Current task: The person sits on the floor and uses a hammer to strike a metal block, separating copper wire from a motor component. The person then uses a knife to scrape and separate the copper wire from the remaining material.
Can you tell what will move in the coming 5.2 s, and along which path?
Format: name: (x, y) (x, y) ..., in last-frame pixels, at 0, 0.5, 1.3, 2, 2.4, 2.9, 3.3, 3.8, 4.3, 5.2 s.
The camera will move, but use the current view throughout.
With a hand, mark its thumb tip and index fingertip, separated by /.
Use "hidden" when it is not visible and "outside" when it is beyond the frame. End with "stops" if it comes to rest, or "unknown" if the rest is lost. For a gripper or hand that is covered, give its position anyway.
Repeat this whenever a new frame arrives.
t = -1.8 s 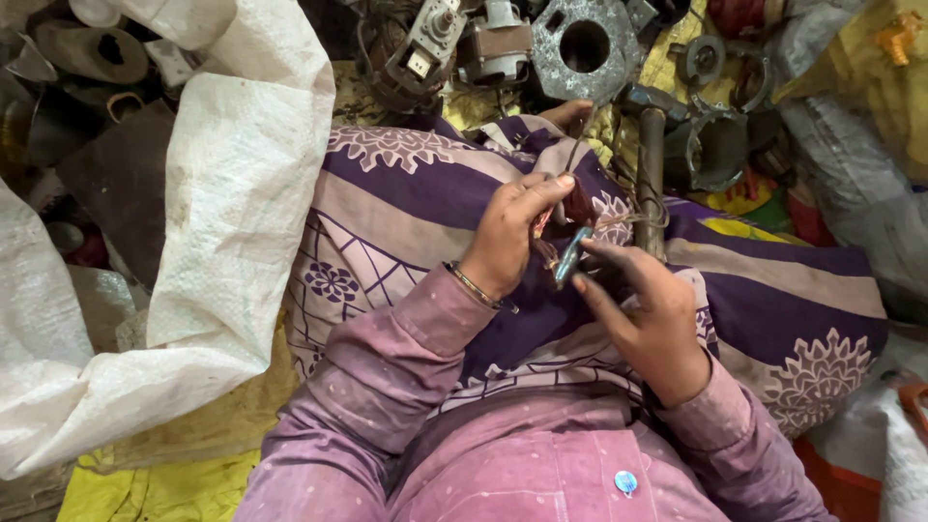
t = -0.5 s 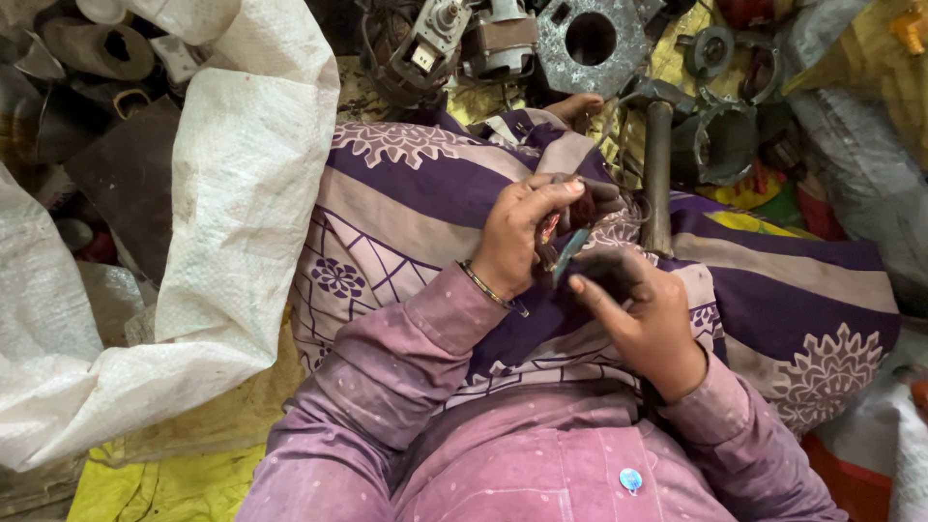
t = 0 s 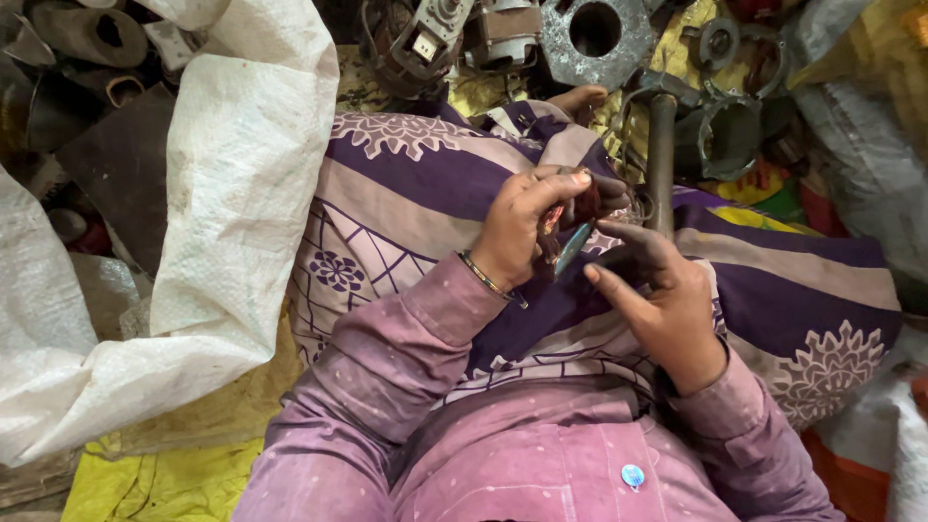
copper wire coil with blue-grey sleeve: (568, 228) (563, 220) (667, 222) (607, 211) (590, 217) (594, 241) (596, 238) (595, 257) (595, 238) (602, 240)
left hand: (574, 181)/(612, 188) (557, 165)/(600, 174) (572, 162)/(588, 171) (592, 176)/(606, 180) (585, 176)/(609, 179) (606, 203)/(586, 216) (609, 205)/(577, 227) (610, 223)/(602, 241) (611, 217)/(594, 225) (620, 228)/(597, 230)
right hand: (589, 274)/(601, 228) (561, 311)/(562, 281) (709, 213)/(679, 198) (629, 250)/(644, 202) (610, 260)/(622, 219) (624, 252)/(631, 230) (612, 249)/(623, 230) (719, 193)/(726, 188) (614, 249)/(628, 238) (615, 244)/(631, 237)

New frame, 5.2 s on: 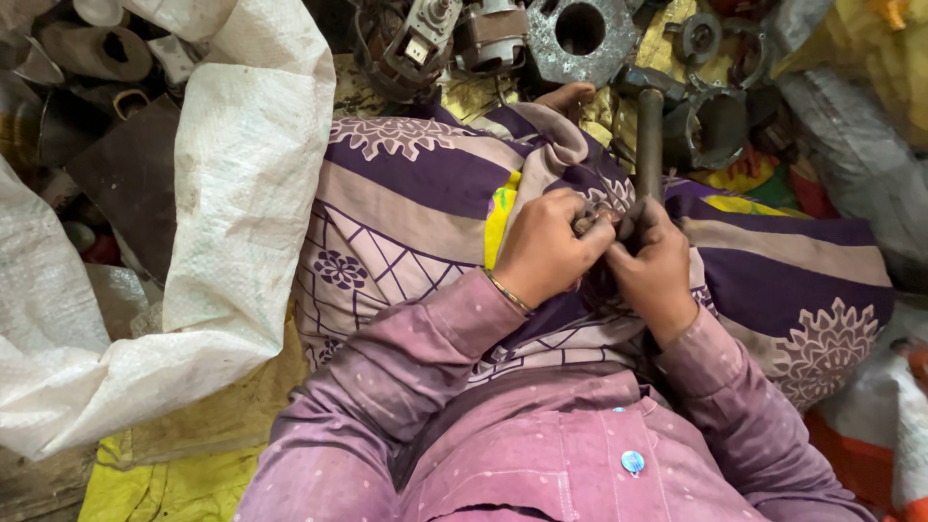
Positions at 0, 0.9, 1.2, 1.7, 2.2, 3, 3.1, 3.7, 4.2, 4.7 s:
copper wire coil with blue-grey sleeve: (594, 229) (583, 209) (604, 207) (603, 216) (606, 191) (607, 199) (607, 200) (616, 205) (632, 240) (442, 58)
left hand: (611, 216)/(589, 219) (573, 171)/(598, 182) (574, 156)/(607, 156) (569, 207)/(607, 157) (581, 191)/(592, 138) (593, 200)/(602, 152) (596, 200)/(604, 150) (603, 203)/(615, 159) (648, 264)/(662, 214) (416, 93)/(414, 53)
right hand: (608, 233)/(623, 225) (604, 258)/(615, 243) (633, 242)/(644, 236) (661, 226)/(670, 219) (645, 226)/(655, 209) (631, 236)/(610, 227) (632, 234)/(610, 226) (625, 235)/(604, 228) (614, 250)/(603, 249) (601, 232)/(626, 179)

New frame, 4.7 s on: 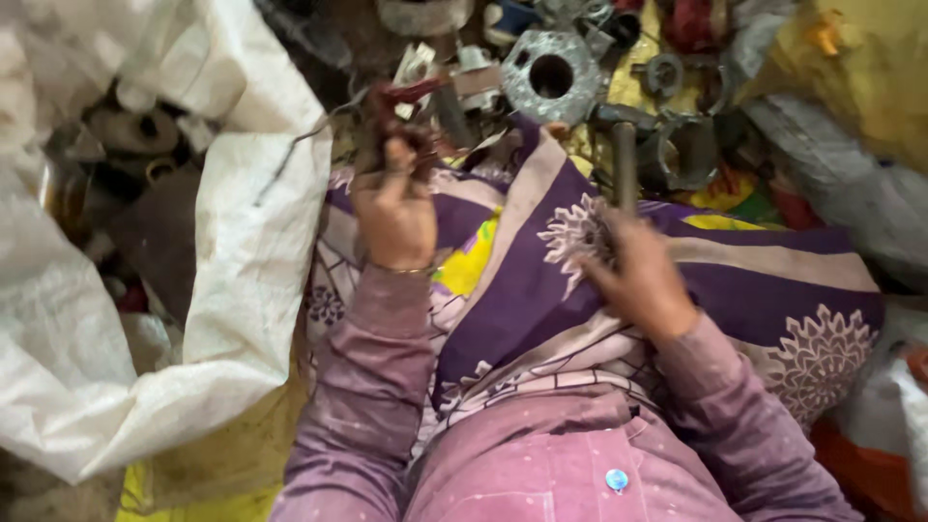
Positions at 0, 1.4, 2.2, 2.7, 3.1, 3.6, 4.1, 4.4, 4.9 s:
copper wire coil with blue-grey sleeve: (413, 119) (454, 175) (465, 182) (455, 187) (453, 181) (542, 239) (582, 257) (574, 264) (552, 260)
left hand: (393, 150)/(389, 117) (429, 140)/(426, 163) (440, 152)/(441, 155) (433, 154)/(434, 156) (413, 151)/(430, 151) (508, 225)/(527, 211) (560, 260)/(560, 244) (548, 270)/(547, 246) (534, 274)/(528, 242)
right hand: (578, 255)/(596, 205) (545, 283)/(559, 261) (543, 182)/(532, 166) (634, 123)/(639, 112) (663, 144)/(688, 120) (573, 269)/(570, 238) (631, 255)/(605, 240) (619, 273)/(595, 248) (597, 284)/(577, 260)

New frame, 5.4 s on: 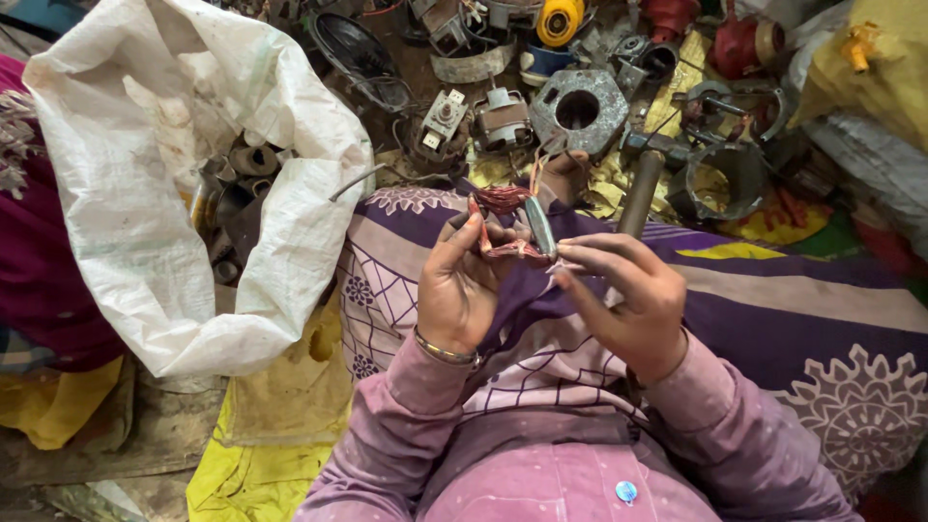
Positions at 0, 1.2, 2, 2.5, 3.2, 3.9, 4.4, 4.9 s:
copper wire coil with blue-grey sleeve: (510, 225) (520, 228) (531, 239) (533, 259) (524, 252) (523, 238) (537, 233) (535, 235)
left hand: (468, 220)/(481, 217) (472, 222)/(485, 220) (497, 227)/(514, 217) (533, 255)/(548, 230) (527, 242)/(536, 222) (484, 222)/(503, 209) (496, 223)/(507, 201) (502, 220)/(513, 200)
right hand: (561, 274)/(567, 251) (597, 244)/(588, 231) (570, 272)/(566, 264) (625, 217)/(620, 204) (564, 266)/(561, 250) (564, 268)/(557, 248) (565, 275)/(557, 254) (578, 258)/(558, 254)

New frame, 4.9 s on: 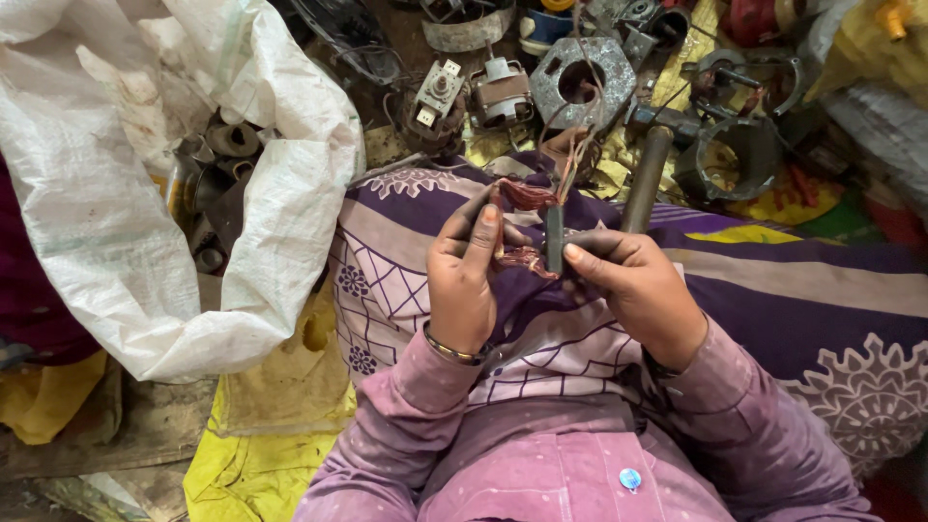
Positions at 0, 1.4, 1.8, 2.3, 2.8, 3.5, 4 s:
copper wire coil with blue-grey sleeve: (526, 228) (533, 223) (566, 224) (576, 232) (555, 253) (552, 252) (559, 255)
left hand: (491, 213)/(503, 189) (518, 234)/(509, 189) (547, 284)/(577, 250) (554, 292)/(572, 267) (540, 258)/(523, 210) (534, 253)/(519, 215) (496, 242)/(499, 218)
right hand: (573, 251)/(552, 246) (584, 228)/(562, 220) (623, 223)/(593, 187) (615, 233)/(603, 188) (575, 259)/(566, 212) (559, 260)/(554, 223) (592, 248)/(576, 209)

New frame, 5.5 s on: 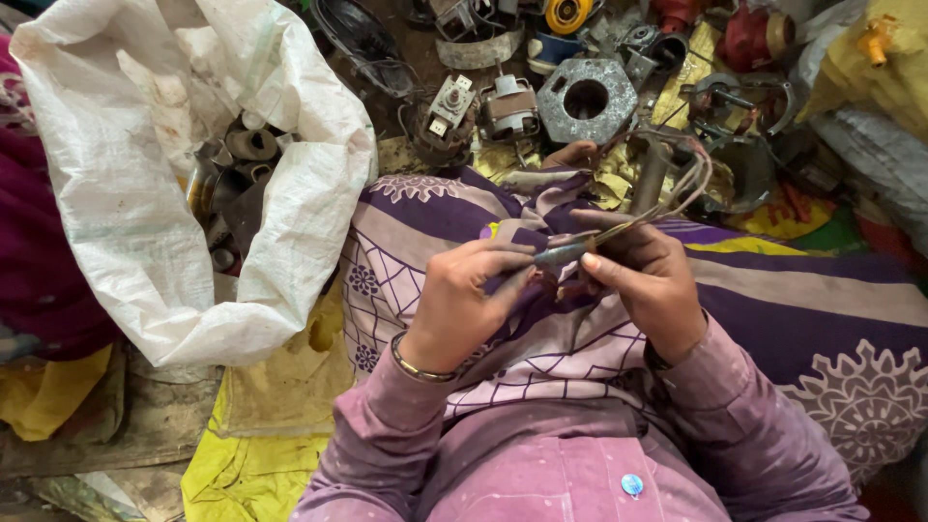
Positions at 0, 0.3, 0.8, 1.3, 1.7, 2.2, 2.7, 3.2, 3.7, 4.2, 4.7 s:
copper wire coil with blue-grey sleeve: (568, 270) (568, 292) (587, 300) (590, 304) (589, 304) (571, 270) (562, 268) (561, 263) (562, 264) (563, 262) (528, 273)
left hand: (528, 276)/(526, 260) (535, 310)/(530, 295) (544, 303)/(547, 284) (544, 309)/(550, 292) (544, 307)/(551, 292) (549, 276)/(543, 250) (539, 267)/(536, 244) (533, 265)/(533, 245) (533, 263)/(536, 242) (543, 261)/(535, 246) (509, 273)/(520, 265)
right hand: (593, 260)/(579, 217) (576, 276)/(559, 247) (608, 254)/(589, 230) (612, 255)/(595, 231) (609, 253)/(592, 230) (597, 240)/(589, 234) (579, 242)/(569, 244) (581, 234)/(568, 237) (581, 227)/(572, 232) (589, 227)/(577, 236) (577, 282)/(578, 267)

